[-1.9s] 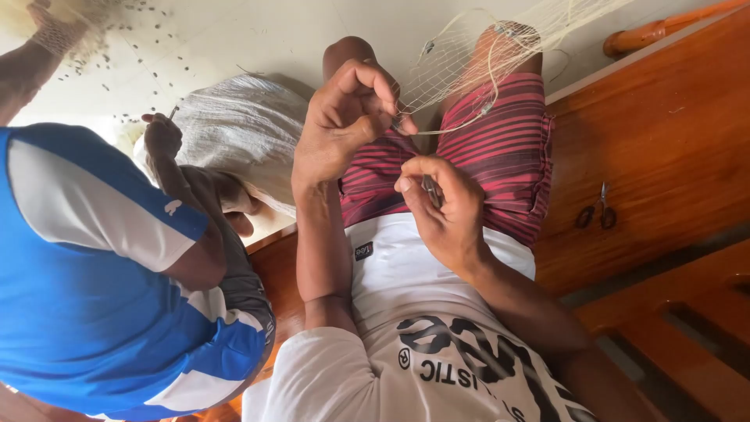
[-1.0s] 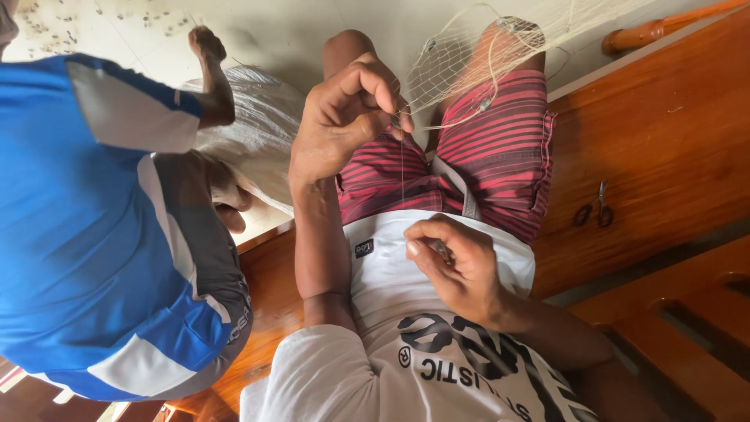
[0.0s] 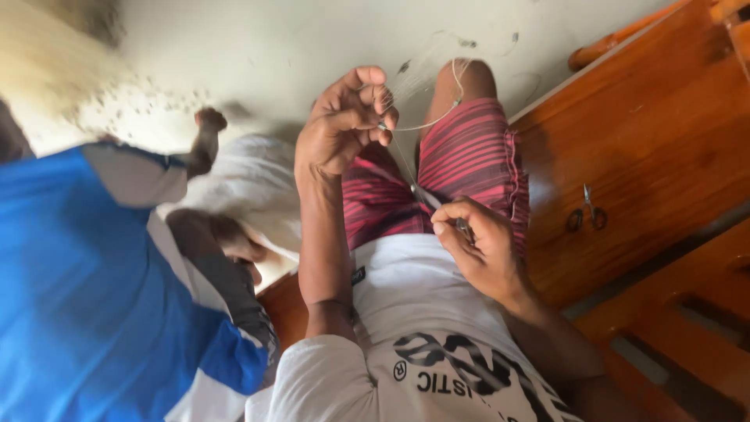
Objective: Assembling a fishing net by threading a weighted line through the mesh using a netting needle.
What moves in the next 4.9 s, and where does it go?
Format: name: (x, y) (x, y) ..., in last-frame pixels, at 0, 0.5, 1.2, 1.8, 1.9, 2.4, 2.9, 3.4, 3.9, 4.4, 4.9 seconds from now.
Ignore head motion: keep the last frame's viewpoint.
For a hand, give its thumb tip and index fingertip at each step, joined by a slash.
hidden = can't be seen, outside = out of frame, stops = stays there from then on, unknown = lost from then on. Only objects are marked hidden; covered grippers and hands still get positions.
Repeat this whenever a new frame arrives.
dark netting needle: (441, 207) (496, 172) (419, 147) (378, 137) (377, 148) (357, 174) (315, 302) (357, 232) (395, 169) (380, 165) (386, 206)
fishing net with weighted line: (439, 76) (442, 39) (422, 72) (421, 75) (421, 76) (431, 86) (430, 88) stops
left hand: (374, 127)/(383, 80) (365, 90)/(381, 70) (320, 134)/(326, 136) (330, 137)/(335, 140) (331, 137)/(339, 141) (341, 141)/(350, 148) (338, 150)/(343, 151) (361, 167)/(338, 158) (358, 166)/(341, 160) stops
right hand: (439, 224)/(437, 227) (468, 166)/(469, 157) (429, 147)/(402, 148) (392, 128)/(375, 143) (393, 132)/(377, 151) (361, 175)/(347, 189) (314, 299)/(301, 296) (365, 275)/(349, 269) (399, 168)/(389, 158) (388, 164)/(377, 157) (375, 212)/(370, 199)

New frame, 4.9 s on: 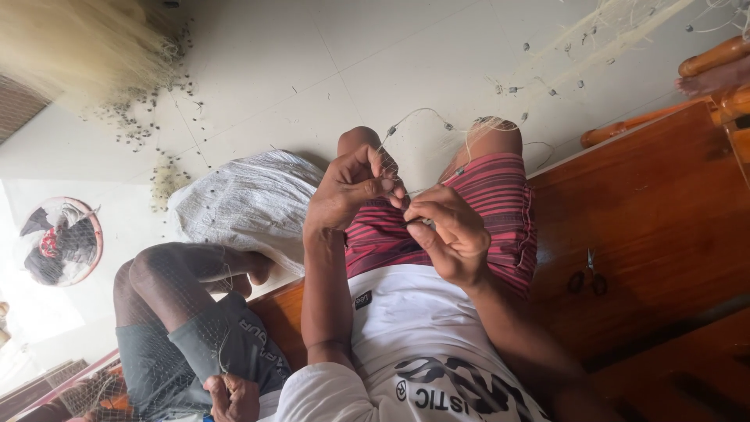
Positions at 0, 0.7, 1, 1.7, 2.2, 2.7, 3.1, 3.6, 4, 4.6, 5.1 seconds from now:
dark netting needle: (420, 219) (440, 220) (431, 229) (423, 232) (406, 243) hidden hidden hidden (359, 266) (410, 184) (411, 175)
fishing net with weighted line: (466, 129) (455, 128) (455, 131) (447, 134) (443, 140) (438, 158) (437, 154) (429, 143) (432, 130) (425, 128) (429, 124)
left hand: (394, 184)/(385, 178) (386, 180)/(374, 176) (388, 181)/(377, 177) (385, 183)/(371, 180) (384, 187)/(368, 183) (382, 206)/(369, 199) (383, 203)/(372, 196) (363, 180)/(347, 175) (368, 181)/(351, 174) (354, 155)/(335, 162) (362, 162)/(342, 166)
right hand: (408, 223)/(406, 209) (443, 217)/(442, 199) (428, 240)/(424, 231) (418, 242)/(413, 236) (406, 237)/(396, 239) (394, 237)/(392, 243) (396, 237)/(391, 242) (382, 238)/(373, 238) (364, 259)/(356, 260) (405, 198)/(397, 167) (420, 178)/(412, 165)

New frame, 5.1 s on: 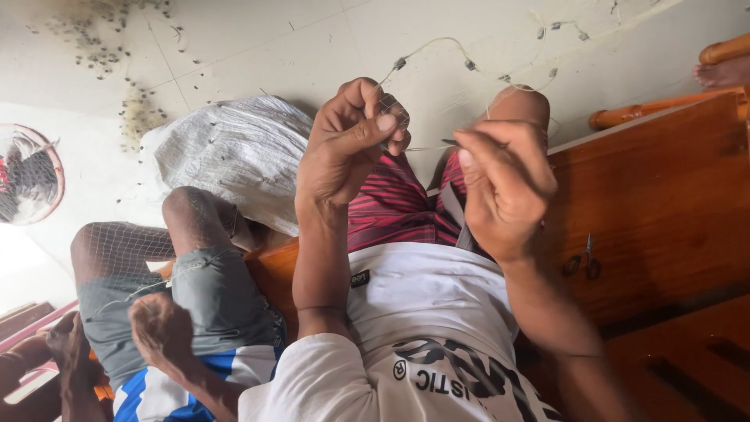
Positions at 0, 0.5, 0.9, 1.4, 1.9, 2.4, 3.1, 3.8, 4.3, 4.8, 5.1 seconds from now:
dark netting needle: (457, 143) (429, 145) (430, 146) (435, 150) (435, 147) (467, 149) (554, 167) (507, 216) (490, 148) (525, 63) (329, 86)
fishing net with weighted line: (486, 82) (487, 86) (488, 86) (496, 86) (507, 97) (512, 97) (518, 103) (511, 97) (520, 94) (617, 54) (550, 85)
left hand: (396, 121)/(371, 124) (409, 135)/(392, 132) (414, 137)/(397, 130) (431, 139)/(412, 130) (429, 134)/(415, 129) (437, 134)/(422, 131) (436, 140)/(411, 141) (428, 135)/(413, 132) (428, 137)/(401, 142) (432, 160)/(414, 138) (425, 159)/(410, 149)
right hand: (469, 148)/(459, 131) (442, 142)/(431, 141) (447, 141)/(436, 144) (449, 153)/(449, 139) (418, 156)/(418, 143) (464, 152)/(477, 147) (619, 192)/(633, 182) (503, 221)/(466, 236) (499, 137)/(470, 149) (532, 84)/(508, 49) (340, 96)/(311, 77)

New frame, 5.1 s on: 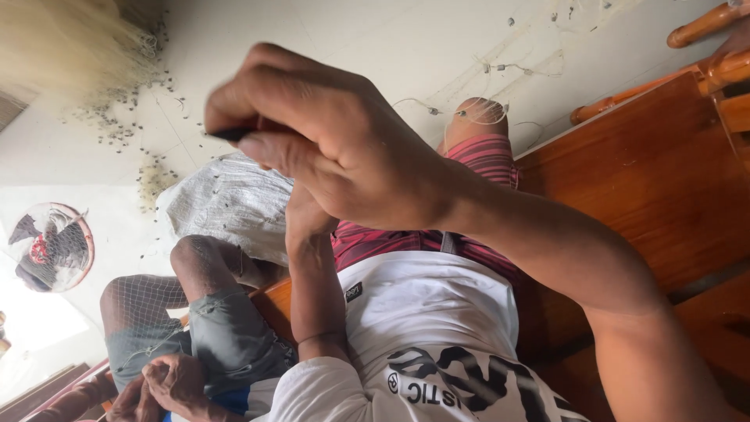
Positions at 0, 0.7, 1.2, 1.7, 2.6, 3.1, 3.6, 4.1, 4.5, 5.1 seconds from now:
dark netting needle: (234, 134) (406, 180) (403, 181) (401, 181) (405, 180) (406, 180) (484, 194) (432, 208) (428, 212) (420, 228)
fishing net with weighted line: (469, 100) (453, 119) (450, 119) (445, 119) (449, 118) (458, 112) (447, 105) (437, 104) (426, 102) (440, 118)
left hand: (376, 178)/(362, 171) (387, 164)/(368, 168) (386, 164)/(369, 169) (390, 163)/(372, 169) (393, 165)/(376, 170) (402, 160)/(385, 166) (385, 155)/(374, 152) (373, 151)/(360, 148) (359, 145)/(347, 142) (376, 156)/(364, 155)
right hand: (245, 140)/(218, 130) (411, 177)/(403, 174) (410, 179)/(402, 176) (408, 180)/(403, 178) (412, 181)/(408, 176) (391, 189)/(392, 186) (471, 204)/(468, 197) (408, 204)/(406, 201) (408, 208)/(405, 208) (406, 224)/(399, 221)

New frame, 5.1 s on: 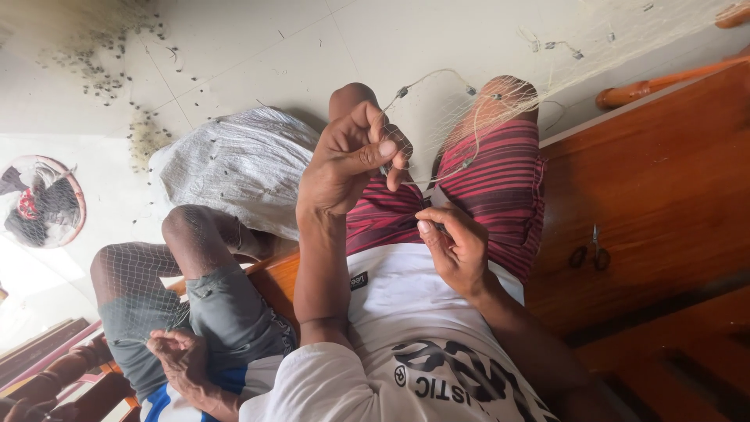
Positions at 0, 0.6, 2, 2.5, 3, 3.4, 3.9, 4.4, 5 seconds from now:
dark netting needle: (438, 227) (429, 234) hidden (482, 204) (439, 182) (387, 183) (389, 188) (381, 205) (506, 259)
fishing net with weighted line: (478, 110) (470, 111) (467, 128) (424, 87) (448, 107) (449, 112) (450, 116) (467, 115) (447, 103)
left hand: (399, 149)/(385, 147) (393, 149)/(380, 146) (388, 163)/(379, 157) (352, 127)/(341, 131) (369, 149)/(361, 151) (377, 158)/(368, 154) (384, 164)/(379, 156) (388, 162)/(388, 141) (368, 156)/(352, 114)
right hand: (423, 222)/(416, 217) (412, 226)/(406, 220) (395, 223)/(371, 208) (469, 202)/(466, 180) (427, 183)/(398, 169) (398, 176)/(389, 176) (400, 182)/(394, 182) (376, 236)/(366, 229) (509, 267)/(512, 247)

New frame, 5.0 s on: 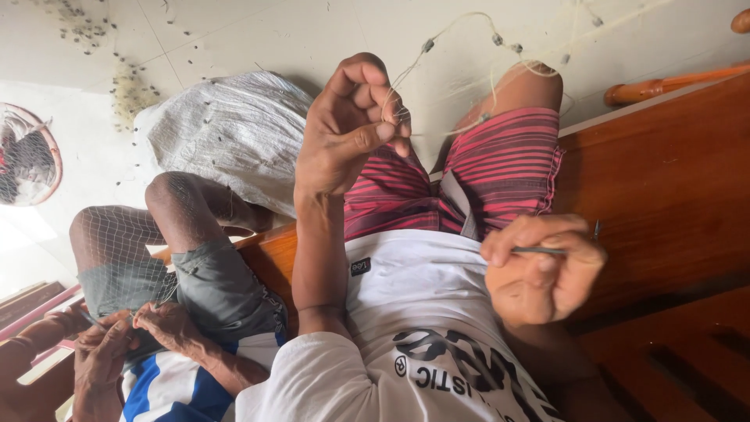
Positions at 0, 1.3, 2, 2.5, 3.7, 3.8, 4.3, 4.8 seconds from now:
dark netting needle: (539, 251) (574, 248) (441, 173) (443, 117) hidden hidden (498, 135) (534, 118)
fishing net with weighted line: (490, 76) (483, 77) (491, 93) (633, 53) (507, 39) (498, 22) (490, 19) (502, 36)
left hand: (394, 129)/(381, 80) (384, 128)/(343, 95) (391, 160)/(358, 115) (399, 182)/(376, 126) (384, 93)/(376, 52) (382, 83)/(376, 48) (378, 81)/(359, 52) (389, 96)/(370, 58)
right hand: (542, 259)/(547, 239) (580, 251)/(579, 243) (459, 162)/(448, 161) (395, 156)/(442, 179) (540, 341)/(488, 292) (516, 213)/(498, 192) (459, 116)/(453, 116) (501, 93)/(490, 96)

